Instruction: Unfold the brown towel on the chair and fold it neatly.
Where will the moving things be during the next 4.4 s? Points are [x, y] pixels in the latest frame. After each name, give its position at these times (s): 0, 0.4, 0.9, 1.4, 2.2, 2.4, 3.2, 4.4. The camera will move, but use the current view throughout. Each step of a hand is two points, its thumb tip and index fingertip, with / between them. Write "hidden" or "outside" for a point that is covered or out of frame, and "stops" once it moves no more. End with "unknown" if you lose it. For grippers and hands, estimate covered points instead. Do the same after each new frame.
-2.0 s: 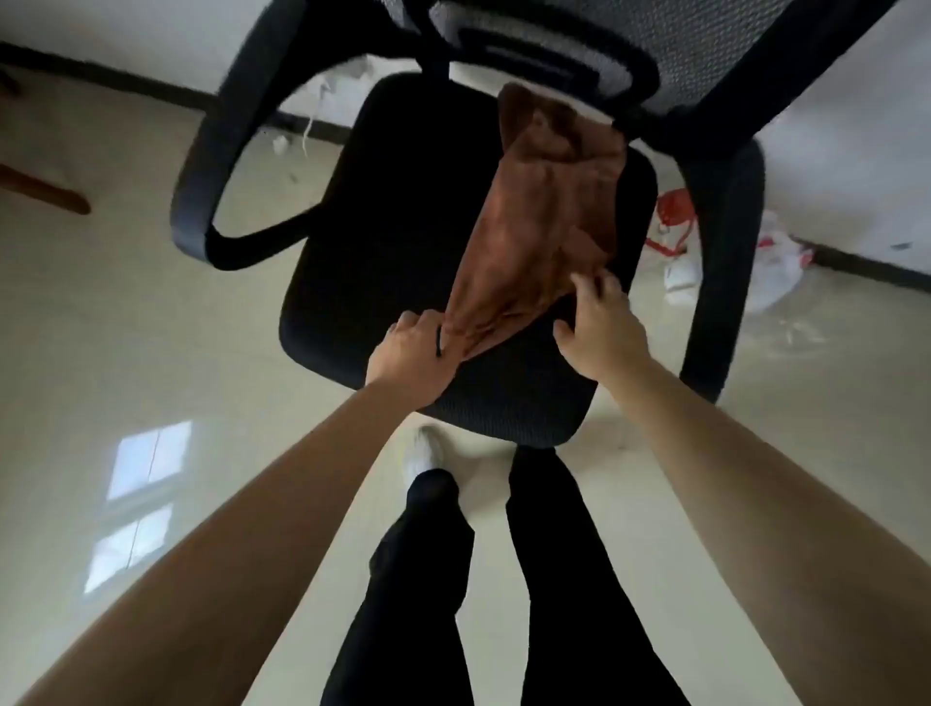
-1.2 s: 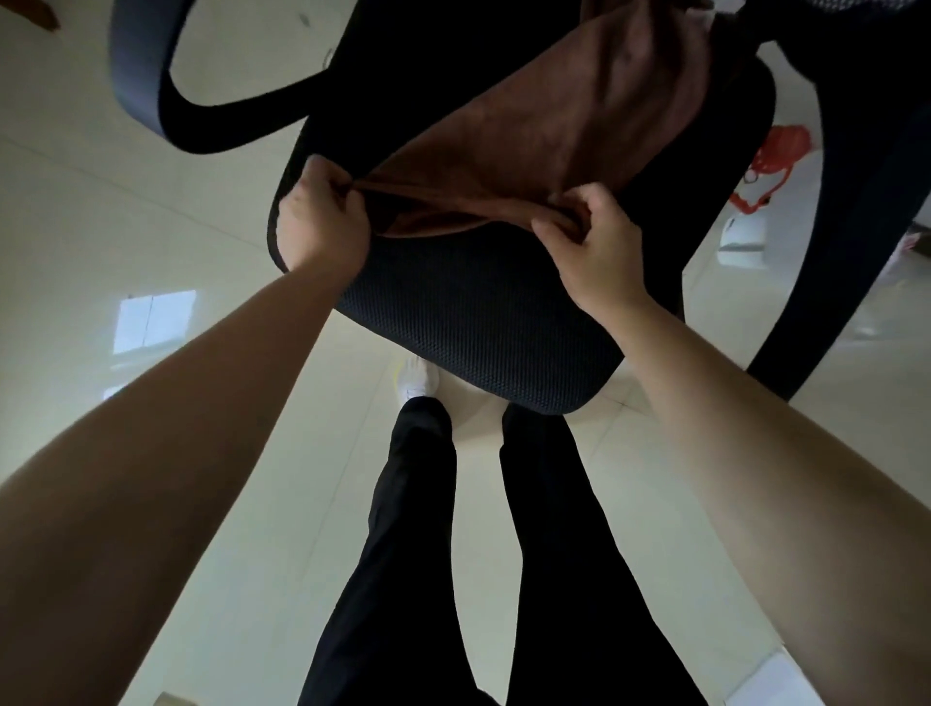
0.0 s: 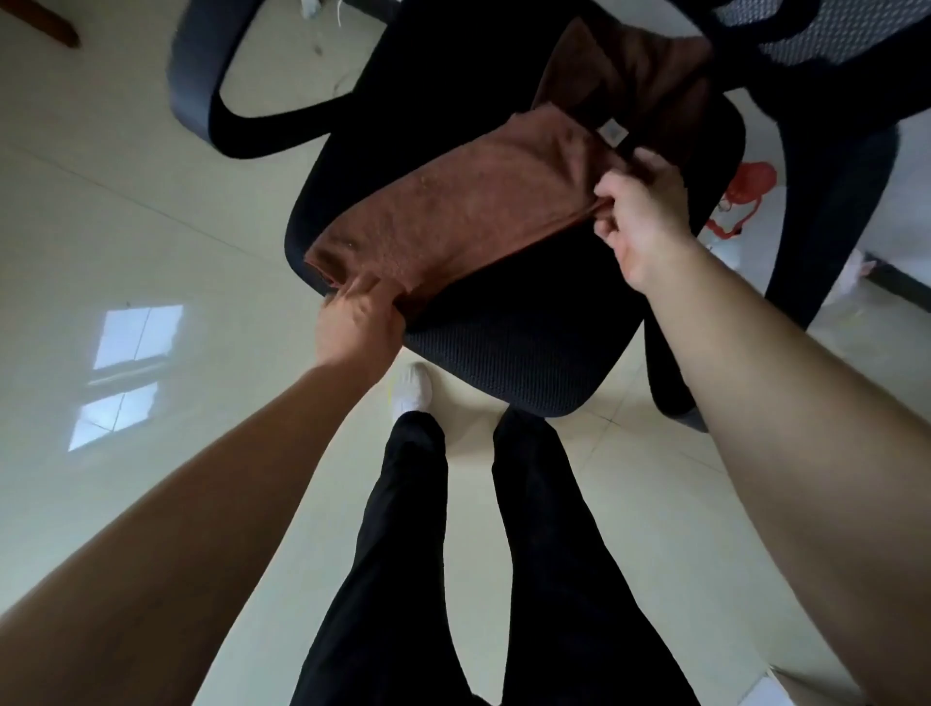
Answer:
brown towel: [502, 189] [444, 233] hidden hidden hidden hidden hidden hidden
left hand: [384, 313]/[392, 301] [150, 191]/[184, 163] unknown
right hand: [599, 191]/[615, 155] [679, 139]/[677, 57] unknown

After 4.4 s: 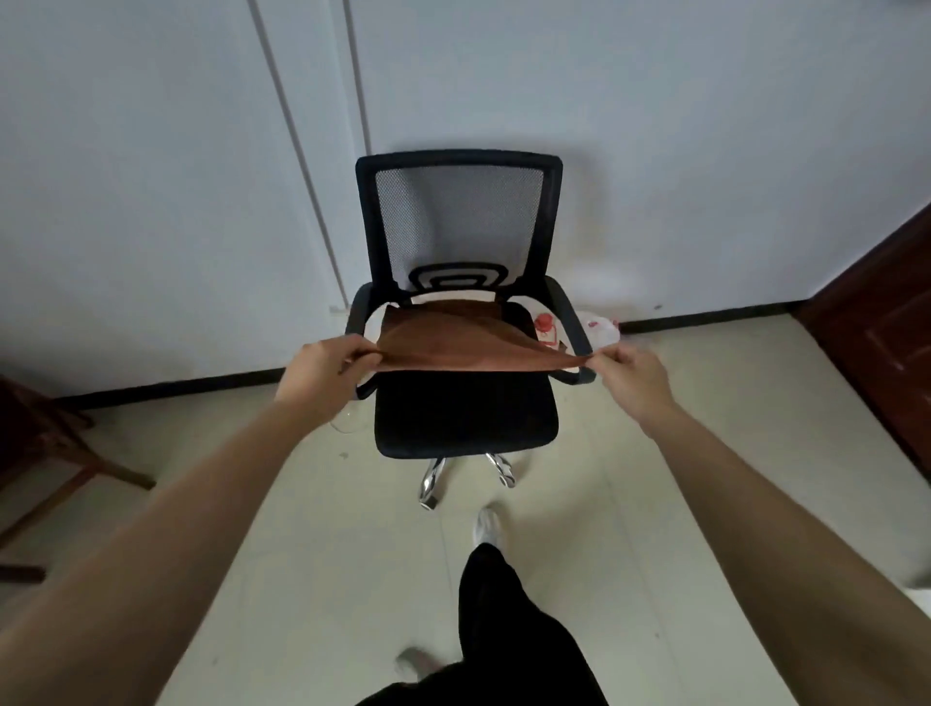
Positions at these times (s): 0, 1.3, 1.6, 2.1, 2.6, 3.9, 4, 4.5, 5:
brown towel: [463, 342] [462, 369] [457, 379] [454, 384] [455, 385] [461, 410] stops
left hand: [374, 356]/[379, 357] [395, 346]/[396, 351] [389, 335]/[388, 340] [392, 335]/[385, 338] [403, 343]/[397, 341] [401, 459]/[406, 448] [410, 446]/[408, 441] [447, 411]/[439, 393] [449, 409]/[439, 393]
right hand: [587, 361]/[585, 365] [508, 333]/[508, 335] [501, 323]/[503, 325] [492, 325]/[499, 322] [493, 336]/[488, 328] [535, 428]/[526, 424] [526, 415]/[526, 412] [494, 408]/[509, 414] [522, 406]/[536, 413]

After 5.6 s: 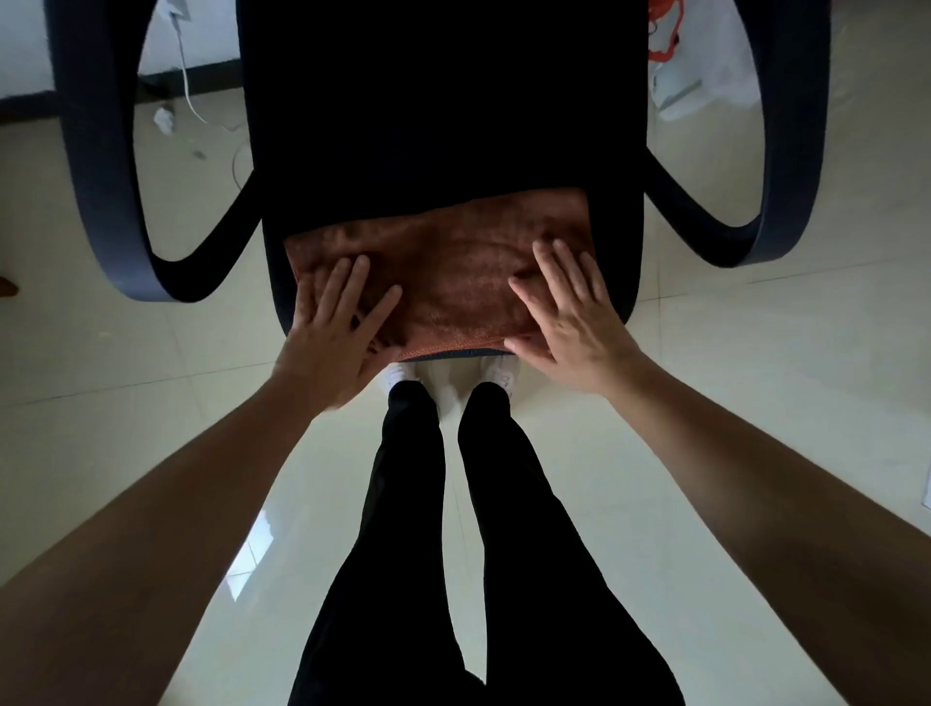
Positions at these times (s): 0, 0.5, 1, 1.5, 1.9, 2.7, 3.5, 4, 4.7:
brown towel: [444, 274] [442, 277] [454, 273] [429, 276] [372, 274] [375, 287] [368, 295] [374, 293] [385, 292]
left hand: [397, 346]/[390, 284] [417, 335]/[387, 224] [473, 333]/[433, 200] [389, 313]/[322, 238] [263, 302]/[279, 293] [356, 319]/[325, 311] [314, 321]/[300, 302] [368, 359]/[313, 253] [332, 256]/[290, 270]
right hand: [509, 336]/[519, 272] [493, 322]/[491, 193] [552, 253]/[572, 225] [501, 224]/[531, 196] [315, 300]/[328, 251] [407, 347]/[436, 286] [401, 398]/[433, 254] [400, 273]/[442, 244] [436, 230]/[451, 247]

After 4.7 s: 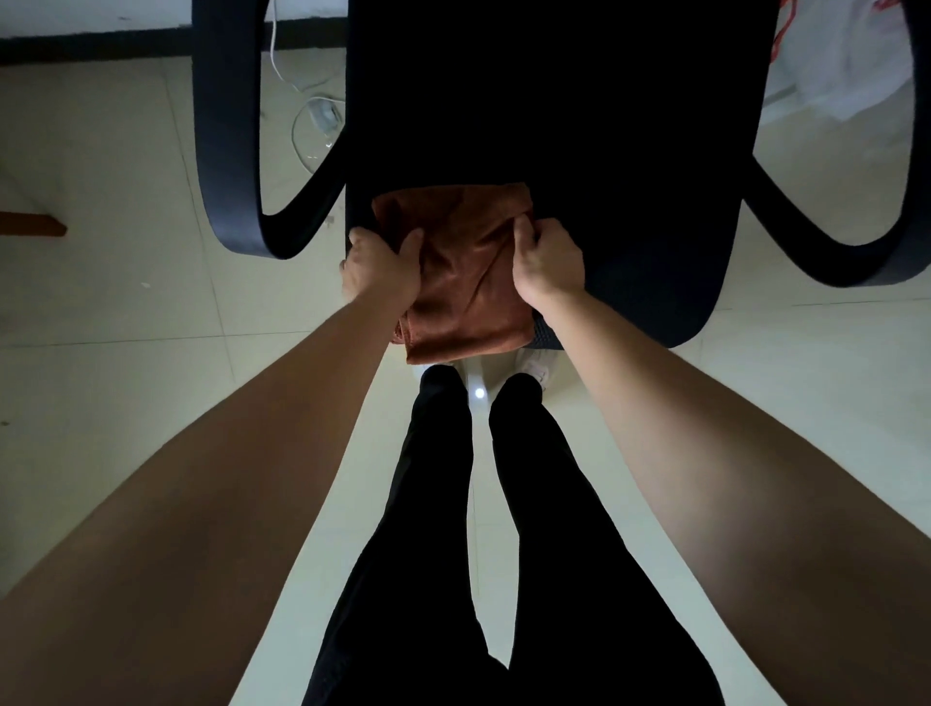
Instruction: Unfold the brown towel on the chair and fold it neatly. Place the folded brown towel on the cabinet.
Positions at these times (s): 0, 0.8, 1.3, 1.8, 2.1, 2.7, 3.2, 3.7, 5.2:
brown towel: [461, 272] hidden hidden outside outside outside outside outside outside

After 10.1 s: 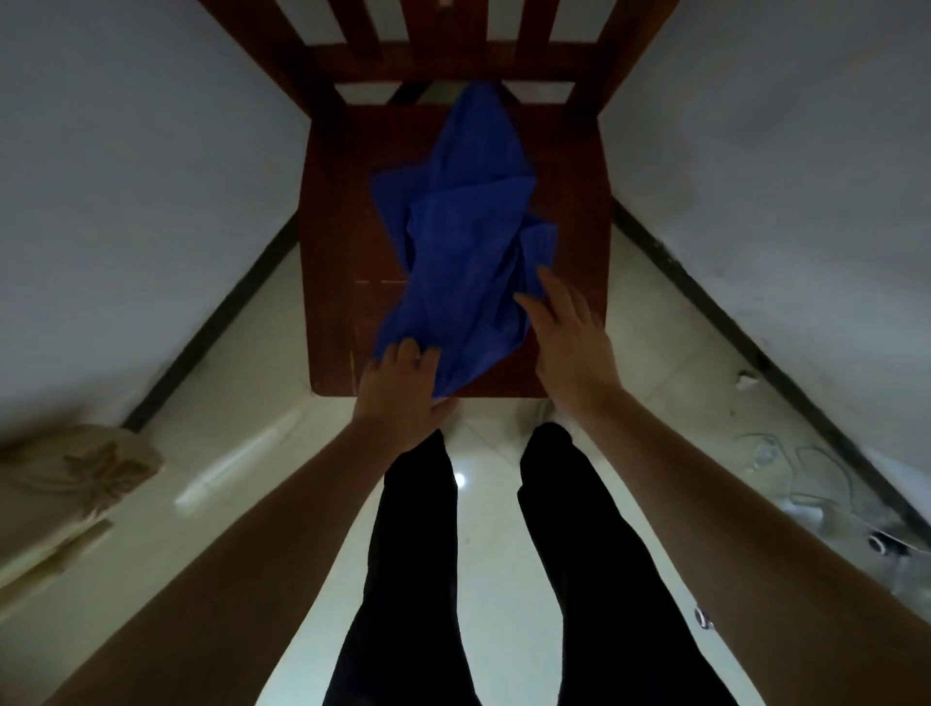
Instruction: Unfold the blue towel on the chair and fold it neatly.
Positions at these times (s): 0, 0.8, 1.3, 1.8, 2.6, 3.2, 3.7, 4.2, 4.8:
blue towel: [463, 255] [481, 264] [485, 270] [441, 302] hidden hidden hidden hidden outside
left hand: [454, 402]/[432, 352] [382, 309]/[379, 304] [457, 322]/[460, 272] [300, 307]/[309, 307] unknown
right hand: [542, 342]/[524, 295] [527, 257]/[536, 249] [518, 321]/[508, 304] [546, 269]/[560, 265] unknown

